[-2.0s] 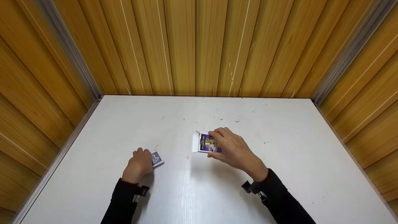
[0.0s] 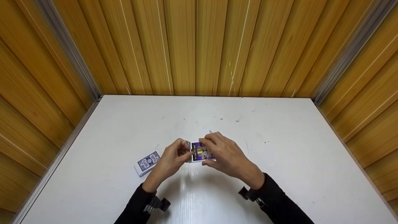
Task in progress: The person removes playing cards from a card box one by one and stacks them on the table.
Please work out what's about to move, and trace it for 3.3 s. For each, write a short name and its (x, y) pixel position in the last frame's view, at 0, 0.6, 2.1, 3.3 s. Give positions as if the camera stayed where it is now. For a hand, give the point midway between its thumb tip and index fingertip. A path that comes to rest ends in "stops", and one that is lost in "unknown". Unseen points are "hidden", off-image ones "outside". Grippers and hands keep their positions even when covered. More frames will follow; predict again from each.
purple card box: hidden (205, 148) (210, 143) (212, 140)
blue-backed playing card: hidden (189, 149) (170, 141) (148, 150)

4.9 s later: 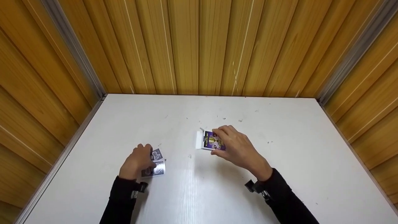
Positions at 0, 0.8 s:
blue-backed playing card: (156, 168) (153, 155)

